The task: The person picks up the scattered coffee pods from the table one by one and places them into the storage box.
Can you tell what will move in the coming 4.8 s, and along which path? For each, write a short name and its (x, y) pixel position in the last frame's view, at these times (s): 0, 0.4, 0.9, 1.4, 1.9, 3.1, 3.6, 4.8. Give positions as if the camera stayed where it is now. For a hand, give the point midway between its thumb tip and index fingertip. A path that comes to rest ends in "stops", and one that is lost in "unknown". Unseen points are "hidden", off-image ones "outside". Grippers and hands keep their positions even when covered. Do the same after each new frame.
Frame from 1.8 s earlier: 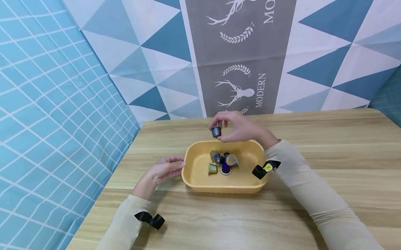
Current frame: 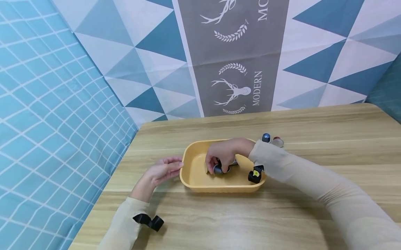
right hand: (216, 173) (214, 173) (208, 165) (211, 153) (224, 146) (264, 133) (270, 136) (272, 142)

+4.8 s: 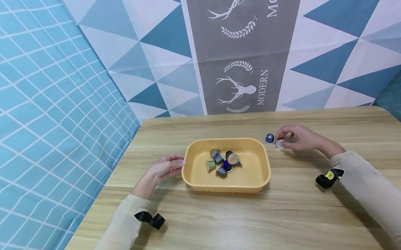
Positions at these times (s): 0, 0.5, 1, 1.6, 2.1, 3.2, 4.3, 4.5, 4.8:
red coffee pod: (281, 143) (281, 144) (283, 144) (281, 143) (280, 141) (264, 138) (239, 129) (235, 128) (226, 131)
right hand: (277, 143) (278, 144) (279, 145) (278, 143) (277, 142) (261, 139) (235, 131) (230, 130) (221, 133)

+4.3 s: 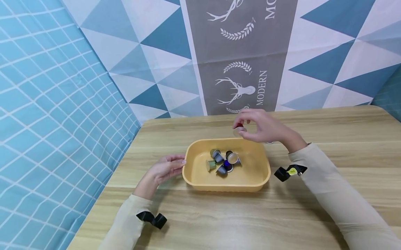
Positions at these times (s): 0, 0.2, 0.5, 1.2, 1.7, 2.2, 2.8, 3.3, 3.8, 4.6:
red coffee pod: (239, 129) (234, 128) (226, 130) (217, 154) (217, 160) (214, 169) stops
right hand: (235, 131) (229, 129) (221, 133) (212, 157) (214, 162) (218, 152) (240, 138) (256, 133) (263, 136) (266, 141)

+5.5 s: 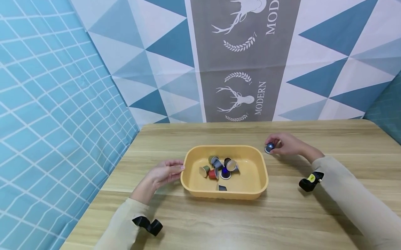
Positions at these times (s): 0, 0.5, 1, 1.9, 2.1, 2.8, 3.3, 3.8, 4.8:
metallic blue coffee pod: (269, 147) (270, 144) (270, 143) (267, 143) (266, 143) (258, 144) (248, 142) (235, 143) (224, 152)
right hand: (267, 150) (267, 147) (266, 145) (263, 146) (262, 146) (254, 147) (243, 145) (231, 145) (219, 154)

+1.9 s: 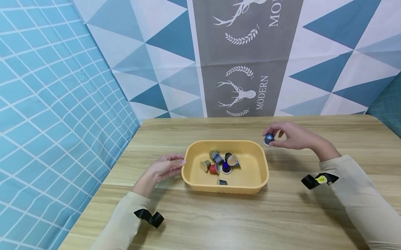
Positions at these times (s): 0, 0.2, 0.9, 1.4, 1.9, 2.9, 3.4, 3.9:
metallic blue coffee pod: (269, 139) (268, 139) (260, 139) (249, 138) (236, 138) (224, 147) (220, 156) (219, 164)
right hand: (264, 141) (263, 142) (256, 142) (244, 141) (232, 140) (220, 149) (218, 158) (217, 164)

